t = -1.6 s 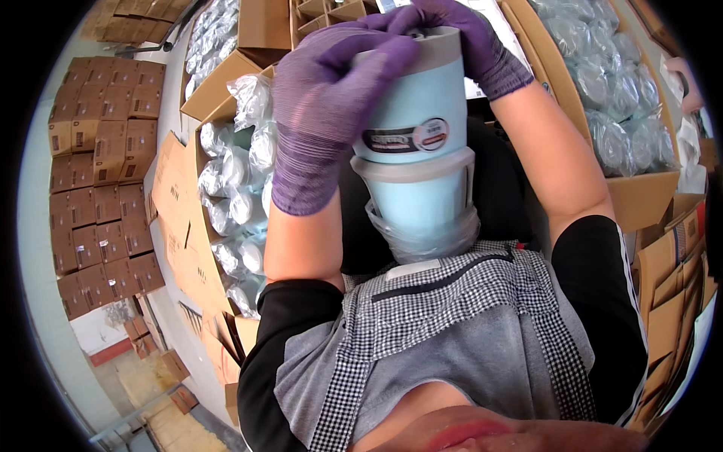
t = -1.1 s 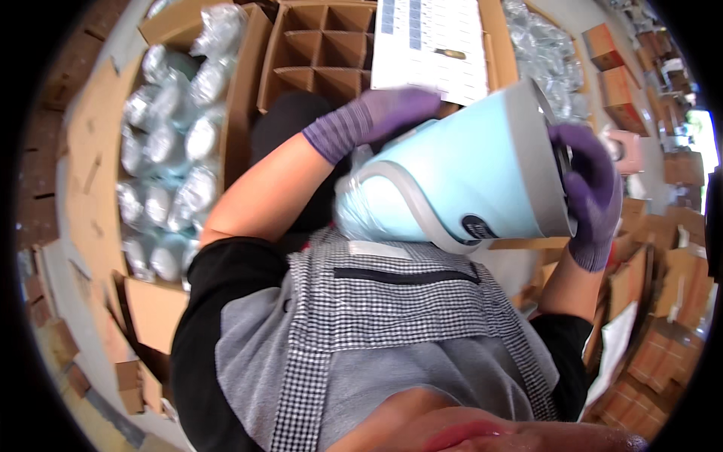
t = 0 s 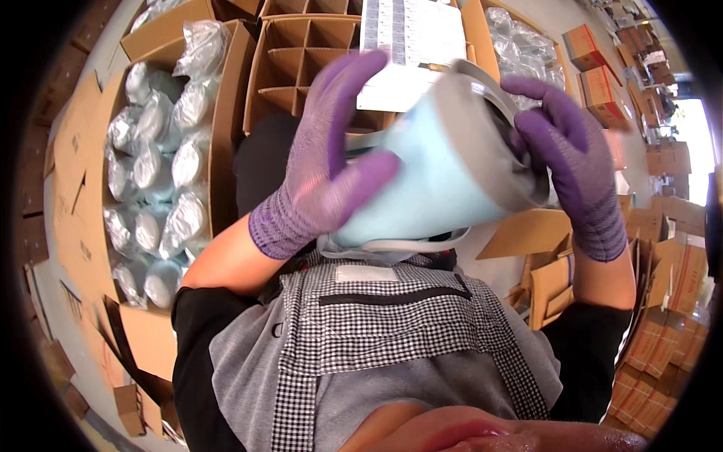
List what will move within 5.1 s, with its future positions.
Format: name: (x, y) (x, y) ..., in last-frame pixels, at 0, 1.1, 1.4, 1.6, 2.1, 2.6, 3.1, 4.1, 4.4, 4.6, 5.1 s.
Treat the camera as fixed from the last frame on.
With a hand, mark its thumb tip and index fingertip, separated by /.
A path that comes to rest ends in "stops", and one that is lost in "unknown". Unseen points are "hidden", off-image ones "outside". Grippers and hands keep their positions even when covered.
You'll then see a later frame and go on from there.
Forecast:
light blue vacuum flask with grey top: (435, 169) (337, 144) (338, 144) (346, 143) (353, 146) (361, 150) (414, 203) (352, 177) (351, 184) (348, 189) (347, 190)
clear plastic bag: (333, 243) (365, 256) (366, 258) (370, 254) (368, 254) (371, 256) (320, 262) (344, 265) stops
small brass-colored scraper knife: (435, 67) hidden hidden (456, 156) hidden hidden hidden (467, 192) (447, 169) (437, 189) (436, 182)
black Quality sticker with round badge: hidden (359, 150) (367, 160) (372, 155) (469, 147) hidden hidden hidden hidden hidden hidden
small blue and white barcode sticker: hidden hidden hidden hidden hidden hidden (418, 192) (373, 158) (382, 149) (378, 157) (376, 152)
left hand: (393, 165)/(375, 59) outside/(286, 34) outside/(298, 40) outside/(318, 41) (287, 8)/(326, 55) outside/(341, 35) (506, 277)/(553, 184) (392, 80)/(366, 75) (395, 82)/(357, 78) (394, 89)/(352, 82) (408, 84)/(359, 83)
right hand: (526, 115)/(507, 104) (429, 141)/(421, 131) (422, 161)/(420, 150) (411, 154)/(421, 146) (475, 136)/(488, 133) (512, 80)/(516, 60) (541, 91)/(520, 95) (395, 204)/(426, 169) (390, 153)/(410, 145) (388, 165)/(400, 155) (383, 164)/(394, 135)

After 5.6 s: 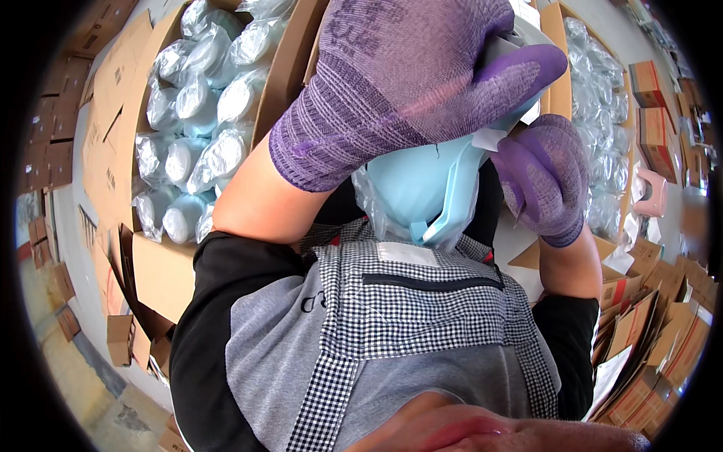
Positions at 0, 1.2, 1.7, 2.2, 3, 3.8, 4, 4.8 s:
light blue vacuum flask with grey top: (435, 153) (436, 120) (412, 99) (415, 95) (422, 67) stops
clear plastic bag: (401, 229) (400, 223) (401, 211) (409, 207) stops
small blue and white barcode sticker: (488, 139) (519, 179) (496, 148) (489, 148) hidden hidden hidden hidden
white product barcode label: hidden hidden hidden hidden hidden (451, 22) (451, 22) outside
white sheet of labels: (544, 81) (544, 81) (544, 81) (544, 81) (499, 51) (492, 55) (490, 55) (530, 22)
left hand: (553, 68)/(492, 50) (497, 8)/(470, 17) outside outside (454, 34)/(456, 32) (442, 31)/(447, 24) (441, 29)/(446, 24) outside
right hand: (499, 172)/(494, 143) (524, 191)/(532, 183) (514, 150)/(510, 156) (501, 167)/(492, 172) (454, 31)/(459, 26) (455, 25)/(456, 24) (459, 22)/(460, 23) (487, 87)/(511, 56)

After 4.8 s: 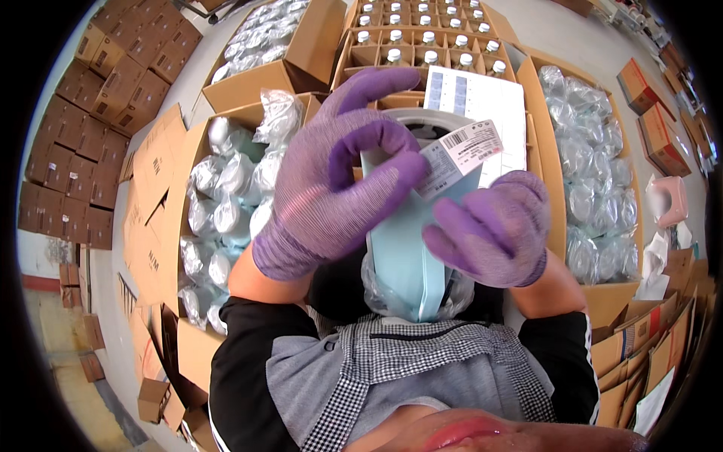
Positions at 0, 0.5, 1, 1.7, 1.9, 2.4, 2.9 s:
light blue vacuum flask with grey top: (416, 215) (420, 228) (415, 222) (415, 221) (418, 220) (415, 218) (422, 280)
clear plastic bag: (416, 305) (419, 315) (412, 319) (416, 320) (417, 317) (415, 310) (456, 275)
small brass-colored scraper knife: hidden (503, 200) (495, 190) (513, 206) (488, 192) (476, 165) hidden
white product barcode label: (458, 156) (437, 203) (435, 190) (430, 190) (429, 184) (427, 186) (389, 349)
left hand: (415, 176)/(411, 156) (433, 212)/(416, 196) (418, 195)/(406, 188) (393, 183)/(410, 108) (422, 199)/(417, 104) (422, 159)/(415, 124) (339, 334)/(365, 279)
right hand: (436, 235)/(445, 212) (467, 190)/(472, 189) (462, 179)/(463, 175) (529, 170)/(505, 171) (519, 137)/(470, 136) (483, 320)/(468, 268) (482, 336)/(487, 308)

